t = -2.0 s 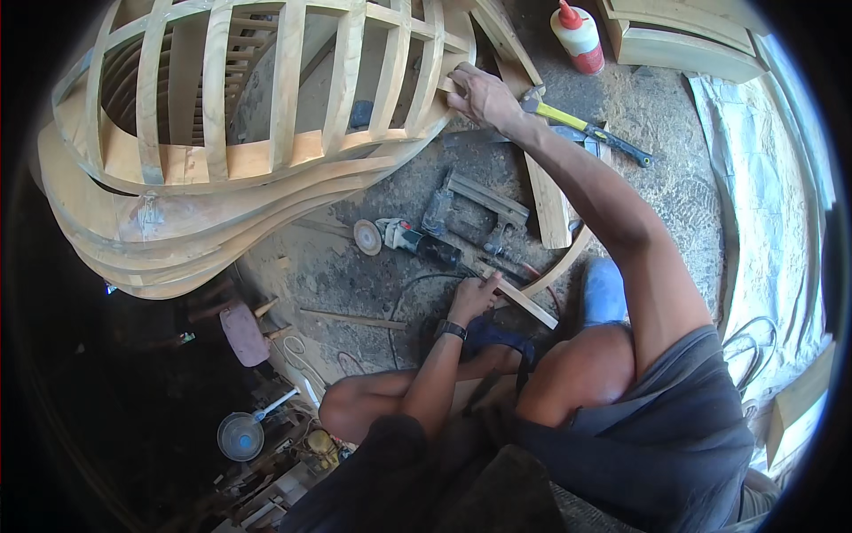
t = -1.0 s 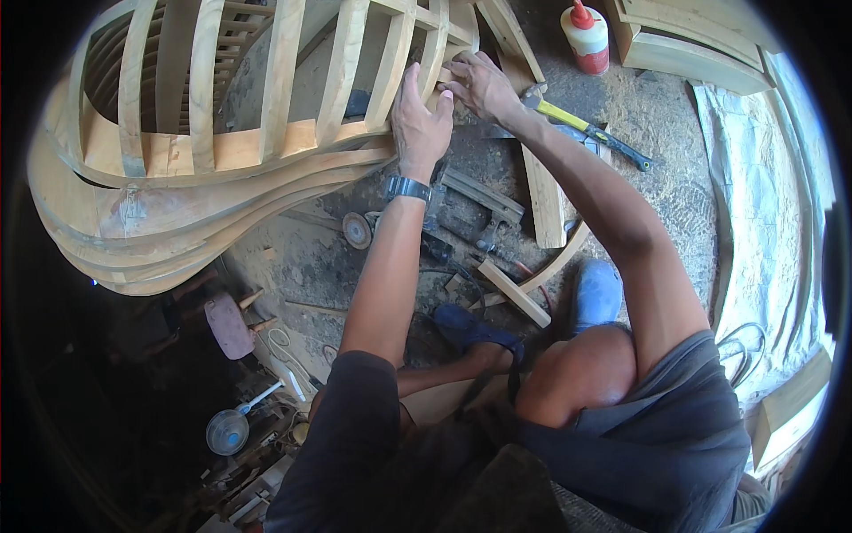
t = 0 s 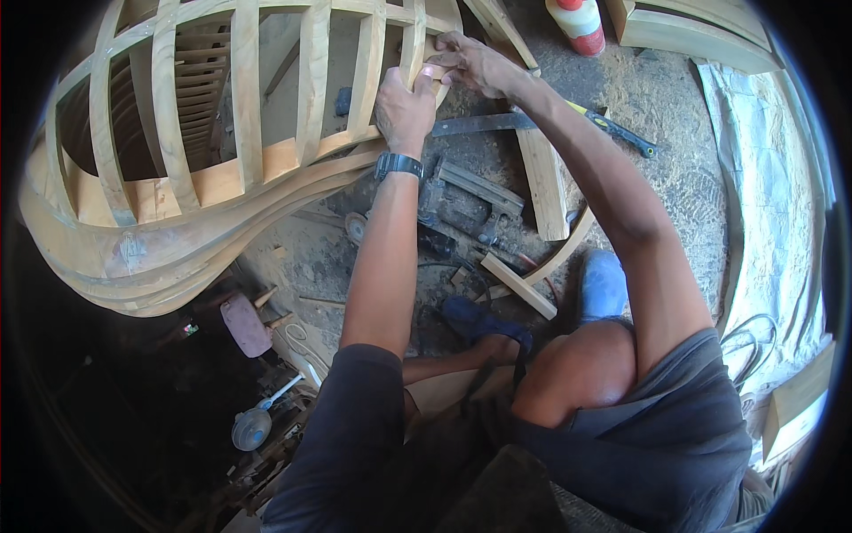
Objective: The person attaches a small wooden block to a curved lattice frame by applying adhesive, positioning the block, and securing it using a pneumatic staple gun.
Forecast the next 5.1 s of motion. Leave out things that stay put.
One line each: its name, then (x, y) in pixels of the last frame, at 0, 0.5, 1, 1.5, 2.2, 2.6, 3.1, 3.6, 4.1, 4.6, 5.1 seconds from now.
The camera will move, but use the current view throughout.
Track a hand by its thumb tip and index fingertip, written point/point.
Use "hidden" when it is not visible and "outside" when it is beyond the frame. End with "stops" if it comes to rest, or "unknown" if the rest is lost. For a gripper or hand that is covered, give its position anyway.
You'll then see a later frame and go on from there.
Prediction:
short wooden strip: (519, 285) (519, 285) (519, 285) (519, 285) (521, 273) (540, 168) (436, 45) (410, 53) (405, 56) (398, 66) (399, 75)
left hand: (430, 70)/(409, 77) (429, 70)/(409, 78) (431, 63)/(410, 77) (428, 66)/(406, 75) (464, 71)/(448, 69) (446, 65)/(444, 64) (451, 70)/(447, 69) (462, 76)/(443, 65) (410, 88)/(385, 81) (393, 61)/(366, 64) (382, 71)/(357, 73)
right hand: (449, 77)/(427, 60) (438, 80)/(428, 60) (437, 79)/(428, 63) (480, 131)/(482, 127) (529, 283)/(535, 269) (544, 183)/(550, 168) (444, 61)/(444, 31) (445, 79)/(434, 51) (435, 80)/(430, 54) (433, 84)/(430, 64) (435, 88)/(430, 64)

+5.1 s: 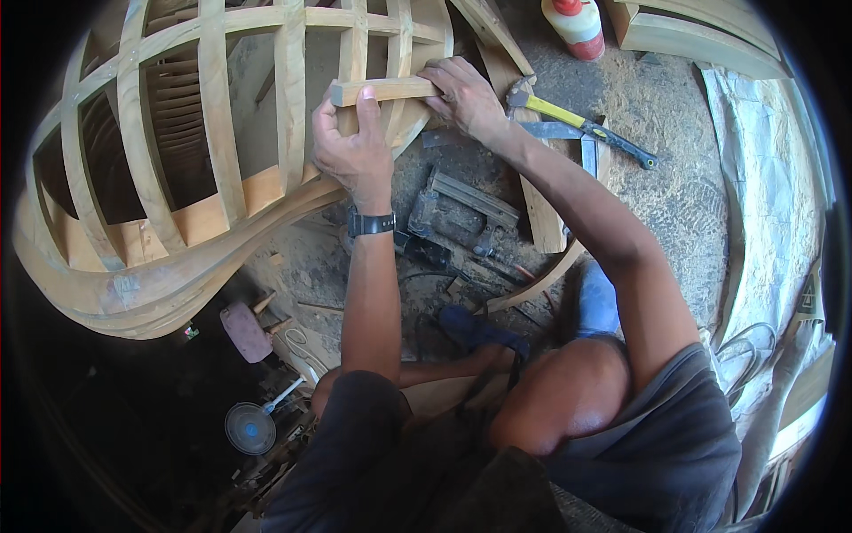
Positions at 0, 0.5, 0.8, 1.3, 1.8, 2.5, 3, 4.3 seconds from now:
short wooden strip: (386, 89) (391, 91) (391, 88) (388, 91) (384, 100) (415, 139) (424, 130) (417, 134)
left hand: (367, 87)/(341, 89) (367, 87)/(341, 90) (364, 86)/(340, 91) (360, 91)/(338, 88) (364, 98)/(339, 92) (397, 125)/(376, 122) (400, 122)/(386, 114) (385, 131)/(373, 121)
right hand: (425, 99)/(420, 73) (434, 95)/(434, 72) (432, 96)/(429, 76) (430, 95)/(427, 75) (430, 104)/(430, 74) (417, 92)/(413, 67) (421, 85)/(411, 63) (418, 59)/(413, 45)

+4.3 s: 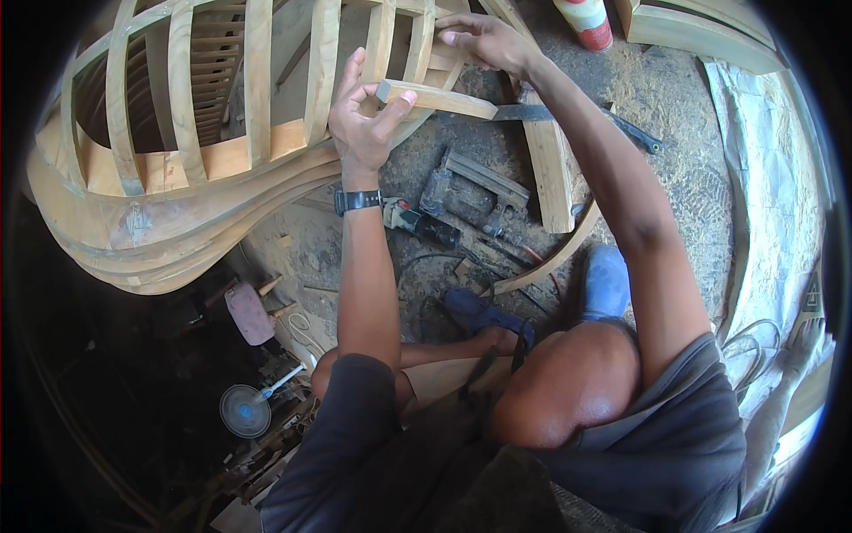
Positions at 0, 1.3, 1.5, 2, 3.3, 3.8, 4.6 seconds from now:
small wooden block: (445, 57) (440, 63) (439, 64) (434, 66) (443, 62) (443, 62) (412, 115)
short wooden strip: (438, 100) (516, 147) (517, 147) (397, 294) stops
left hand: (408, 97)/(397, 89) (450, 56)/(438, 50) (448, 57)/(438, 50) (442, 64)/(441, 57) (447, 68)/(414, 52) (444, 66)/(421, 45) (424, 126)/(411, 108)
right hand: (441, 39)/(437, 29) (538, 163)/(539, 150) (537, 162)/(539, 150) (481, 89)/(479, 68) (450, 72)/(447, 58) (448, 74)/(444, 55) (435, 129)/(417, 104)

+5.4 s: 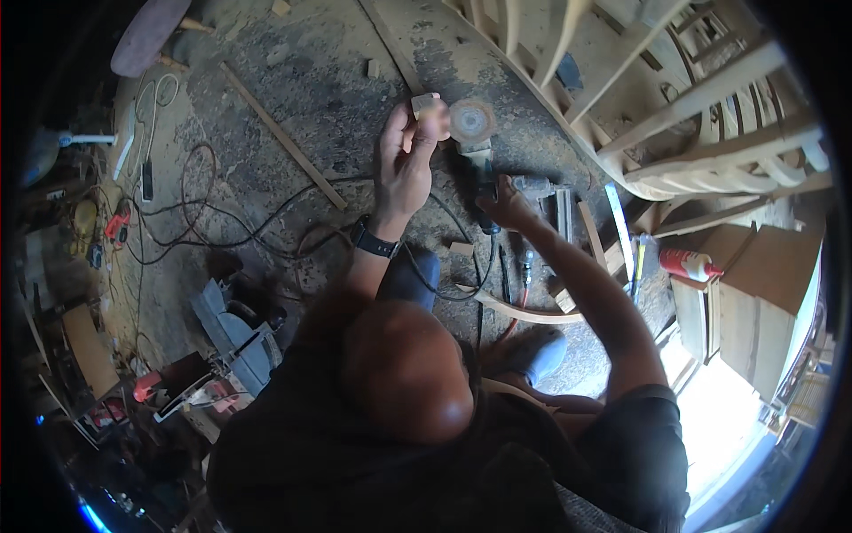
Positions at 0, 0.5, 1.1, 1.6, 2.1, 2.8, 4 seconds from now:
small wooden block: (426, 107) (375, 98) (339, 104) (360, 119) (384, 131) (392, 139) (397, 143)
angle grinder with sanding disc: (481, 167) (466, 153) (467, 164) (457, 186) (451, 190) (459, 193) (464, 194)
left hand: (430, 116)/(436, 96) (371, 101)/(379, 91) (329, 112)/(333, 95) (363, 124)/(359, 108) (388, 132)/(384, 117) (398, 142)/(393, 127) (403, 149)/(399, 132)
right hand: (479, 201)/(504, 176) (469, 166)/(462, 165) (487, 172)/(487, 143) (476, 163)/(468, 150) (489, 153)/(454, 161) (486, 161)/(472, 154) (490, 163)/(477, 156)

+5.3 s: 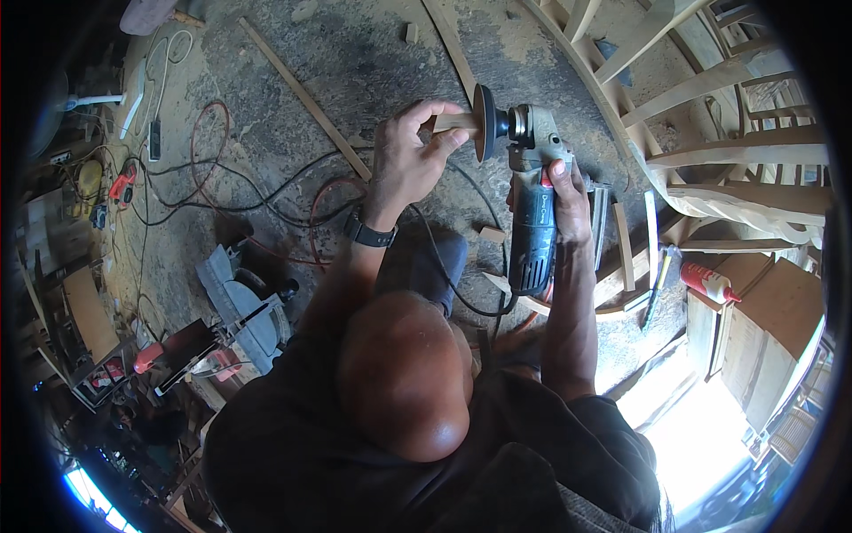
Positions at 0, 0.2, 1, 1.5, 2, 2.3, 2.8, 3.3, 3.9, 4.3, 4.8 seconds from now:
small wooden block: (457, 124) (456, 123) (458, 130) (456, 125) (457, 127) (458, 128) (453, 122) (352, 71) (384, 65) (593, 101) (678, 218)
angle grinder with sanding disc: (532, 195) (532, 194) (533, 196) (534, 194) (534, 195) (534, 194) (529, 186) (456, 134) (463, 120) (522, 136) (522, 136)
left hand: (464, 132)/(457, 112) (464, 132)/(457, 112) (465, 140)/(460, 119) (463, 133)/(458, 113) (464, 135)/(457, 114) (464, 135)/(459, 114) (459, 129)/(452, 109) (352, 82)/(350, 62) (388, 76)/(357, 41) (597, 114)/(589, 70) (678, 232)/(675, 208)
right hand: (557, 163)/(540, 144) (556, 163)/(539, 145) (562, 162)/(532, 155) (559, 164)/(539, 145) (557, 161)/(541, 146) (557, 162)/(540, 145) (544, 158)/(533, 143) (479, 112)/(449, 121) (477, 161)/(483, 136) (550, 186)/(553, 170) (668, 230)/(682, 216)

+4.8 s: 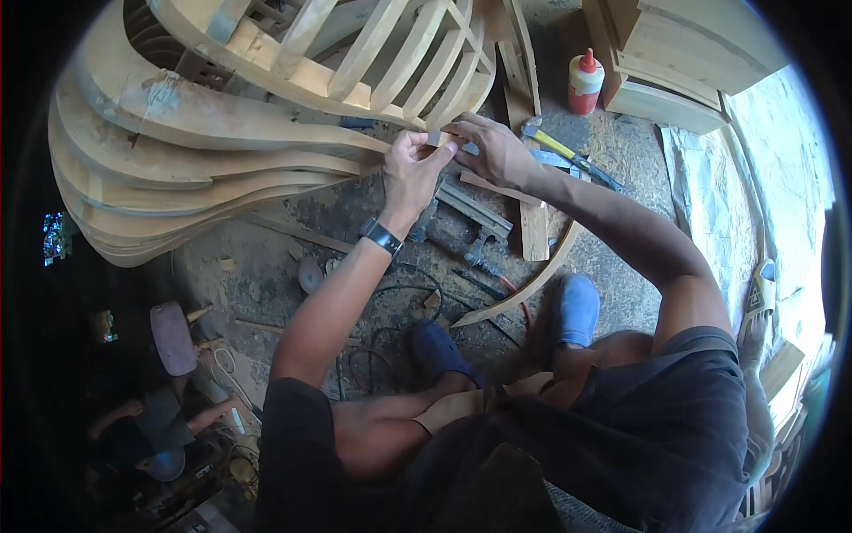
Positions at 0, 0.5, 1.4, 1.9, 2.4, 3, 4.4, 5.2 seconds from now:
small wooden block: (445, 139) (476, 91) (471, 93) (469, 94) (462, 96) (463, 94) (477, 77) hidden
short wooden strip: (502, 188) (502, 188) (502, 188) (502, 188) (502, 188) (502, 188) (479, 124) (445, 81)
left hand: (454, 146)/(439, 137) (473, 105)/(445, 79) (467, 95)/(453, 92) (459, 92)/(448, 88) (459, 97)/(442, 93) (452, 97)/(440, 82) (417, 123)/(407, 110) (448, 72)/(420, 74)
right hand: (454, 155)/(446, 131) (476, 101)/(478, 91) (471, 103)/(456, 92) (480, 94)/(466, 81) (464, 104)/(456, 88) (479, 100)/(466, 83) (503, 148)/(508, 140) (467, 109)/(474, 97)

